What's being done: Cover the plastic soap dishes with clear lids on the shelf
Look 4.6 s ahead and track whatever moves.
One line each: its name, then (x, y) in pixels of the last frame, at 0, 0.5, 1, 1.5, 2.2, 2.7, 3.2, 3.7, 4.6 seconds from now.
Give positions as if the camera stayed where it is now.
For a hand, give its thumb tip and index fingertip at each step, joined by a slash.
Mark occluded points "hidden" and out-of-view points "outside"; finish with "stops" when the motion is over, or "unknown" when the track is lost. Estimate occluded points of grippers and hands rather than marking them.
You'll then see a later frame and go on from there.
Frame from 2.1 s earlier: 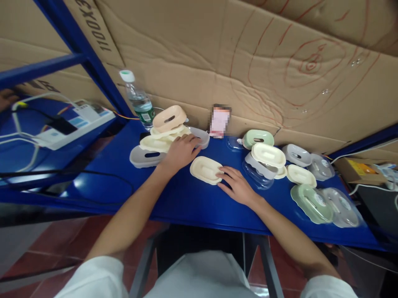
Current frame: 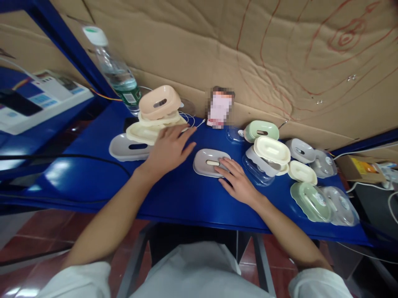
grey slotted soap dish: (212, 163) (213, 164) (212, 164) (213, 163) (213, 164) (217, 166) (218, 166) (221, 171) (211, 166)
clear lid with round sticker: (236, 134) (236, 134) (236, 134) (236, 134) (236, 134) (240, 135) (238, 138) (220, 160) (212, 163)
peach slotted soap dish: (159, 102) (159, 102) (159, 102) (172, 112) (188, 123) (203, 136) stops
left hand: (193, 143)/(197, 129) (188, 143)/(190, 132) (177, 125)/(173, 105) (180, 122)/(182, 119) (197, 136)/(202, 130) (235, 144)/(239, 134) (236, 146)/(236, 135) (217, 163)/(221, 154) (205, 178)/(212, 159)
right hand: (221, 179)/(213, 168) (221, 179)/(213, 170) (221, 179)/(214, 169) (220, 181)/(213, 170) (219, 181)/(216, 163) (215, 184)/(211, 172) (216, 184)/(212, 173) (226, 179)/(221, 167) (223, 180)/(216, 164)

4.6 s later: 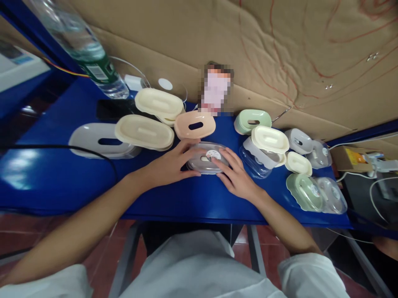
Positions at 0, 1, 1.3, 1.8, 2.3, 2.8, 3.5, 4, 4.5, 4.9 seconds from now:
grey slotted soap dish: (206, 161) (212, 159) (211, 159) (215, 178) (279, 203) (294, 196) stops
clear lid with round sticker: (207, 156) (212, 154) (213, 156) (217, 177) (282, 201) (296, 194) stops
clear lid with round sticker: (255, 164) (255, 164) (255, 164) (255, 164) (255, 164) (255, 164) (256, 164) (257, 164) (239, 160) (235, 158)
clear lid with round sticker: (255, 168) (255, 168) (255, 168) (255, 168) (255, 168) (255, 168) hidden hidden (238, 164) (235, 162)
left hand: (199, 172)/(207, 152) (205, 171)/(210, 145) (205, 172)/(210, 148) (202, 179)/(208, 148) (200, 162)/(201, 159) (199, 162)/(200, 162) (198, 163)/(200, 162) (211, 158)/(210, 153) (214, 163)/(220, 155) (220, 174)/(230, 163)
right hand: (219, 174)/(212, 158) (228, 171)/(213, 158) (220, 172)/(211, 158) (222, 197)/(222, 177) (277, 219)/(292, 205) (286, 205)/(307, 193) (236, 162)/(233, 159) (233, 167)/(234, 155) (224, 181)/(218, 165) (234, 167)/(232, 155)

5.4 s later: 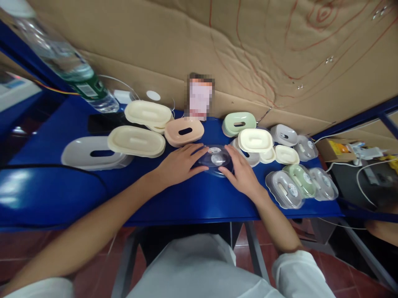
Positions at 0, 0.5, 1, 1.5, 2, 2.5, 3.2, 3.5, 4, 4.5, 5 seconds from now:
clear lid with round sticker: (215, 155) (210, 154) (209, 152) (207, 156) (196, 161) (205, 156) (180, 170) stops
clear lid with round sticker: (215, 162) (229, 180) stops
cream oval soap dish base: (136, 141) (136, 141) (136, 141) (136, 141) (139, 142) (167, 174) (178, 179) (178, 180) (177, 176) stops
left hand: (208, 168)/(210, 150) (201, 164)/(202, 146) (200, 164)/(201, 147) (198, 165)/(200, 149) (149, 160)/(151, 150) (173, 188)/(177, 183) (181, 192)/(173, 164) (176, 194)/(173, 165) (175, 191)/(170, 168) (173, 190)/(169, 167) (173, 189)/(167, 165)
right hand: (220, 168)/(223, 146) (214, 179)/(224, 145) (217, 171)/(223, 144) (218, 168)/(217, 149) (208, 177)/(204, 163) (214, 169)/(212, 157) (199, 187)/(190, 179) (194, 189)/(184, 179) (198, 184)/(181, 180) (196, 186)/(181, 176) (196, 185)/(184, 175)

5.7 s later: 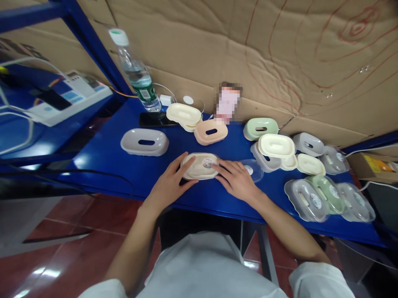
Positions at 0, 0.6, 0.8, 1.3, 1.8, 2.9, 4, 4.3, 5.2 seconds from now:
clear lid with round sticker: (202, 164) (210, 158) (215, 156) (215, 156) (214, 155) (206, 155) stops
clear lid with round sticker: (249, 171) (249, 171) (249, 171) (249, 171) (249, 171) (249, 171) (215, 186) (214, 183) (211, 183)
cream oval soap dish base: (200, 167) (178, 170) (175, 171) (175, 171) hidden hidden hidden hidden hidden
grey slotted soap dish: (144, 142) (144, 142) (144, 142) (151, 144) (175, 171) (208, 191) (213, 188) stops
left hand: (196, 179)/(195, 157) (173, 187)/(175, 168) (162, 181)/(164, 162) (156, 156)/(155, 149) (175, 187)/(179, 177) (202, 207)/(210, 203) (212, 200)/(203, 172) (208, 199)/(205, 173) (207, 198)/(204, 172)
right hand: (218, 176)/(211, 166) (224, 170)/(220, 161) (226, 167)/(224, 158) (226, 167)/(225, 157) (226, 168)/(225, 157) (224, 170)/(219, 155) (212, 203)/(208, 177) (212, 204)/(206, 178) (214, 202)/(204, 181)

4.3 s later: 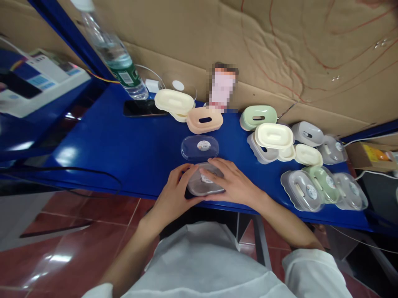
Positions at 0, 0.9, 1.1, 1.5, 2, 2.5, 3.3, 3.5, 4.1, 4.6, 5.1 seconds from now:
clear lid with round sticker: (206, 178) (205, 177) (205, 176) (205, 179) (298, 172) (314, 142) (311, 152) stops
grey slotted soap dish: (206, 181) (206, 180) (205, 179) (205, 181) (296, 176) (312, 145) (309, 155) stops
left hand: (202, 193)/(198, 166) (201, 192)/(197, 165) (201, 192)/(197, 165) (202, 196)/(199, 166) (200, 189)/(201, 169) (199, 185)/(202, 175) (190, 137)/(193, 127) (194, 126)/(198, 120) (195, 134)/(199, 128) (195, 137)/(199, 129) (196, 138)/(199, 127)
right hand: (205, 198)/(199, 172) (208, 195)/(197, 175) (207, 195)/(197, 173) (207, 197)/(199, 173) (285, 189)/(311, 166) (310, 151)/(326, 139) (223, 171)/(218, 163) (219, 171)/(214, 166) (222, 170)/(217, 167) stops

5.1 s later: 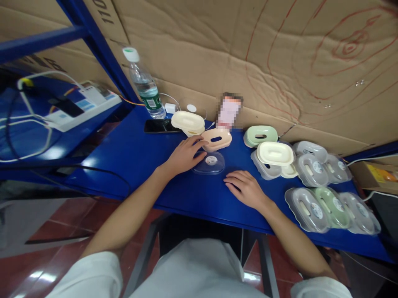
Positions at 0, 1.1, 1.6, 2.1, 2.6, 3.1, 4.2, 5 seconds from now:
peach slotted soap dish: (216, 139) (212, 142) (203, 149) (207, 163) (212, 172) (226, 158) (208, 174) (211, 166)
clear lid with round sticker: (208, 163) (215, 165) (231, 160) (237, 157) stops
cream oval soap dish base: (188, 121) (188, 121) (188, 121) (188, 121) (188, 122) (192, 160) hidden hidden
left hand: (204, 153)/(208, 143) (204, 153)/(212, 148) (191, 149)/(196, 154) (196, 160)/(199, 165) (187, 138)/(195, 129) (192, 173)/(199, 169) (198, 184)/(203, 174) (205, 181)/(220, 160)
right hand: (227, 184)/(223, 182) (225, 181)/(225, 167) (233, 174)/(234, 159) (225, 181)/(223, 163) (221, 187)/(218, 178) (235, 177)/(235, 172) (218, 191)/(211, 185) (232, 176)/(233, 158)

